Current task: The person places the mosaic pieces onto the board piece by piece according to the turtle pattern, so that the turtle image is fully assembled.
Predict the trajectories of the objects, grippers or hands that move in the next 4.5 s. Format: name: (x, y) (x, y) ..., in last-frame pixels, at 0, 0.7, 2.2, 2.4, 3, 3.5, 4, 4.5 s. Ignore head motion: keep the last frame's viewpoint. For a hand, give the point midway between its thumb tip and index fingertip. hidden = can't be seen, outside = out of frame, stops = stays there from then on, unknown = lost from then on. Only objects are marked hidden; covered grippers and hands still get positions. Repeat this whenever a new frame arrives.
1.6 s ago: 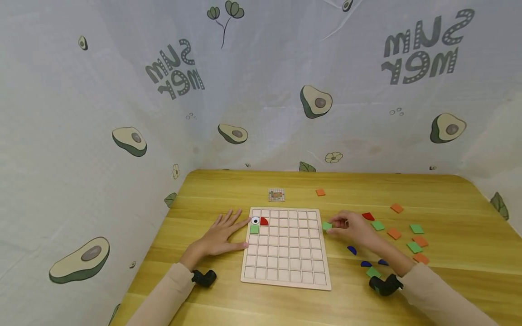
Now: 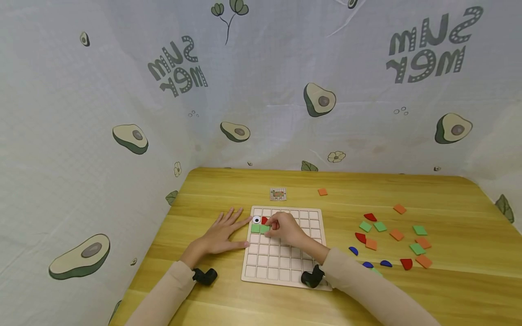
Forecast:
right hand: (275, 233) (277, 231) (369, 208) (377, 209) (383, 216) (382, 219) (381, 219) (381, 214)

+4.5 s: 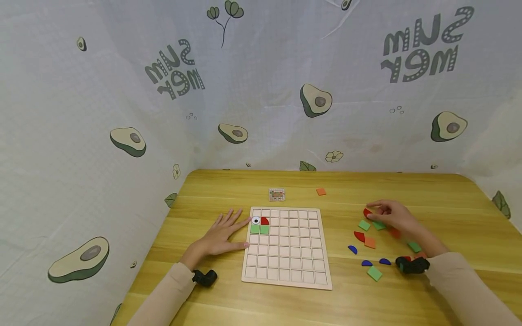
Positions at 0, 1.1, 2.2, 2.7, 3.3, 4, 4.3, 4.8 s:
red quarter-circle tile: (368, 213) (367, 214) (363, 214) (360, 209) (340, 204) (300, 214) (286, 220) (275, 229)
right hand: (379, 213) (376, 215) (376, 216) (373, 211) (354, 207) (314, 216) (298, 223) (287, 231)

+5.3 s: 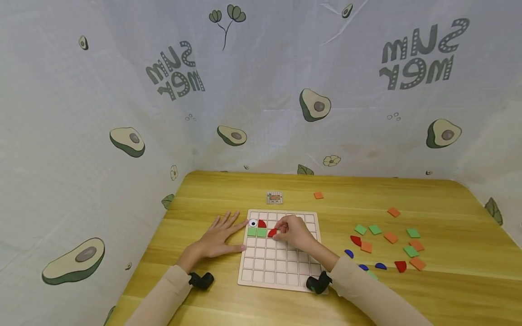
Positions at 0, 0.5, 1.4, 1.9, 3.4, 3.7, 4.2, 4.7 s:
green square tile: (360, 230) (360, 230) (360, 230) hidden (360, 227) (360, 227) (351, 221) (322, 221)
right hand: (284, 235) (283, 237) (315, 220) (353, 220) (371, 231) (371, 231) (361, 223) (333, 224)

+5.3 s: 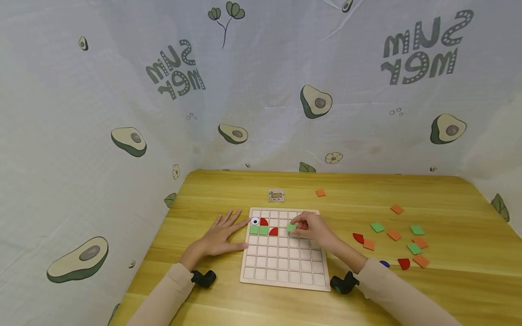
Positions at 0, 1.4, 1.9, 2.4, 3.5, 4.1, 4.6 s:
right hand: (301, 230) (293, 234) (303, 220) (323, 199) (331, 193) stops

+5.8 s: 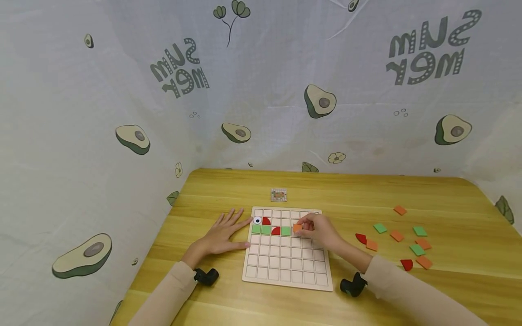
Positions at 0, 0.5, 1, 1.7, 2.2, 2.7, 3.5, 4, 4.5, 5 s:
right hand: (307, 231) (307, 235) (305, 235) (318, 228) (349, 227) (370, 235) (370, 243) (371, 242) (370, 242) (366, 240)

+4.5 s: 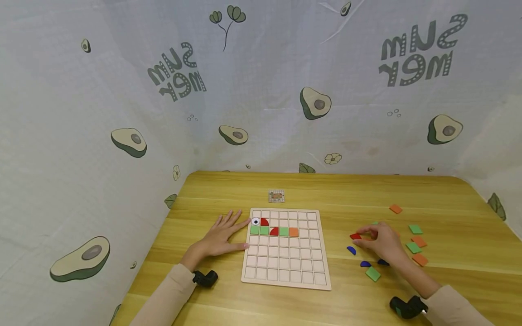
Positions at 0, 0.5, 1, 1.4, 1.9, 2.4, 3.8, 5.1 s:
red quarter-circle tile: (356, 236) (354, 235) (353, 234) (353, 234) (352, 233) (351, 233) (347, 230) (304, 232)
right hand: (367, 241) (363, 238) (362, 238) (362, 239) (365, 239) (363, 238) (356, 233) (312, 233)

